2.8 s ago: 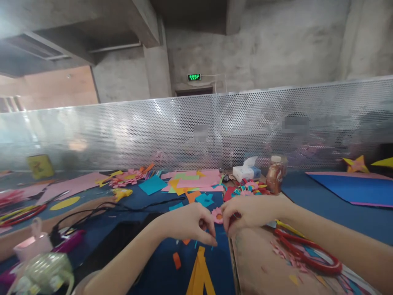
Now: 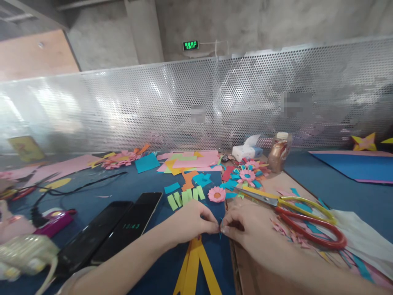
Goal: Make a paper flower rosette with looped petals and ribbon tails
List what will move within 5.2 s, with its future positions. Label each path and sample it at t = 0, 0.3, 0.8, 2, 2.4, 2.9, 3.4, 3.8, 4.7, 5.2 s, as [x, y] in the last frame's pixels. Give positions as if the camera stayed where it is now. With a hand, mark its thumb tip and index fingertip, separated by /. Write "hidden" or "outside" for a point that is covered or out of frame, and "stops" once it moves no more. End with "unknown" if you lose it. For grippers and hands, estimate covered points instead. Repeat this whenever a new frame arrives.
thin blue paper strip: [220, 234] [220, 233] [220, 234] [220, 235] [219, 233] [220, 233] [219, 231] [218, 211] stops
left hand: [221, 229]/[219, 233] [221, 230]/[218, 235] [220, 232]/[219, 235] [220, 234]/[218, 235] [218, 233]/[217, 235] [219, 233]/[216, 234] [219, 231]/[215, 234] [219, 212]/[213, 213] [221, 209]/[208, 211] [220, 209]/[212, 211]
right hand: [225, 226]/[225, 233] [225, 225]/[223, 230] [225, 227]/[224, 233] [225, 224]/[223, 233] [226, 225]/[224, 234] [228, 224]/[225, 234] [228, 222]/[225, 232] [229, 212]/[221, 214] [235, 228]/[219, 239] [225, 224]/[218, 219]

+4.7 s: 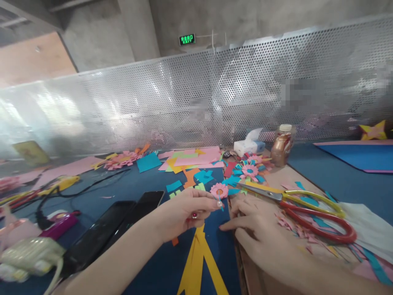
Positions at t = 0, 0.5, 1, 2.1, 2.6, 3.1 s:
thin blue paper strip: [222, 206] [221, 206] [222, 208] [221, 206] [222, 207] [234, 227]
left hand: [223, 206]/[210, 209] [222, 206]/[214, 208] [221, 208]/[211, 209] [221, 204]/[207, 208] [222, 203]/[211, 207] [234, 226]/[219, 226]
right hand: [238, 225]/[222, 236] [228, 221]/[221, 216] [226, 216]/[224, 223] [230, 226]/[225, 236] [245, 233]/[224, 229] unknown

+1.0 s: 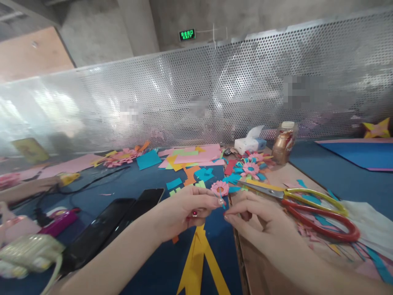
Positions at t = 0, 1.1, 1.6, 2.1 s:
thin blue paper strip: [223, 206] [223, 204] [224, 206] [236, 226]
left hand: [223, 207]/[212, 208] [222, 202]/[208, 206] [224, 201]/[212, 206] [236, 224]/[221, 224]
right hand: [228, 215]/[225, 221] [231, 224]/[226, 234] [247, 232]/[225, 227] unknown

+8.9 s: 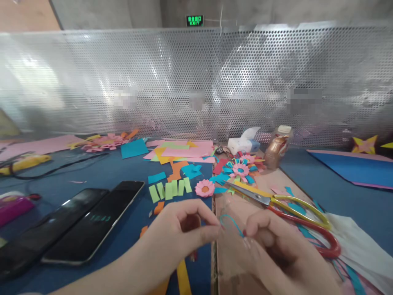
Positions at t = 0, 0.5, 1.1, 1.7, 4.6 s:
thin blue paper strip: [232, 221] [234, 217] [236, 212] [232, 213] [224, 215]
left hand: [223, 226]/[215, 230] [220, 234]/[221, 223] [200, 189]/[193, 175] [199, 185]/[201, 191] [217, 220]/[216, 209]
right hand: [238, 234]/[248, 236] [236, 225]/[244, 230] [238, 216]/[245, 222] [234, 217]/[241, 226] [231, 221]/[232, 228]

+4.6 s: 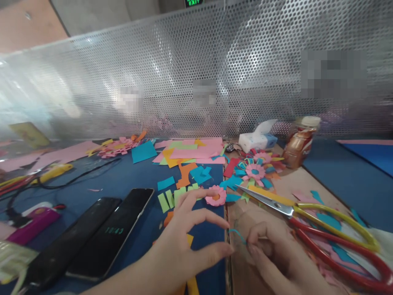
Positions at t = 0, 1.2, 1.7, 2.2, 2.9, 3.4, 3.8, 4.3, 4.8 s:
thin blue paper strip: [238, 234] [238, 243] [236, 244] [238, 247] [238, 252] [239, 251] [238, 249] [239, 270] [239, 275]
left hand: [230, 247]/[228, 230] [231, 245]/[230, 247] [227, 244]/[226, 249] [227, 242]/[225, 247] [229, 247]/[220, 247] [232, 253]/[229, 242] [234, 248]/[233, 247] [240, 283]/[235, 280] [240, 284]/[236, 280]
right hand: [247, 243]/[248, 250] [240, 253]/[250, 268] [242, 262]/[255, 274] [241, 261]/[255, 278] [240, 264]/[252, 275] [241, 263]/[252, 277] [242, 262]/[244, 264] [243, 258]/[235, 247] [240, 264]/[239, 274]

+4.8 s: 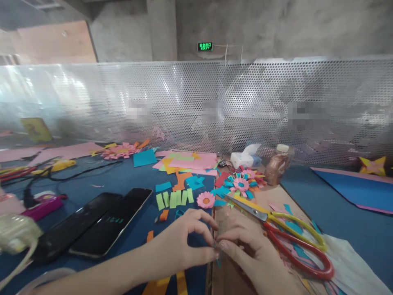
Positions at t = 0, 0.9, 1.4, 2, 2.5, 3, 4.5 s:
thin blue paper strip: [217, 250] [217, 239] [217, 242] [218, 245] [216, 248] [215, 249] [195, 191]
left hand: [217, 256]/[214, 255] [218, 256]/[214, 257] [219, 270]/[214, 266] [221, 271]/[214, 266] [221, 274]/[216, 268] [222, 275]/[217, 267] [190, 189]/[188, 193]
right hand: [219, 240]/[217, 251] [225, 227]/[221, 234] [223, 236]/[222, 244] [224, 234]/[223, 245] [222, 239]/[216, 237] [219, 244]/[210, 248] [213, 222]/[212, 229]

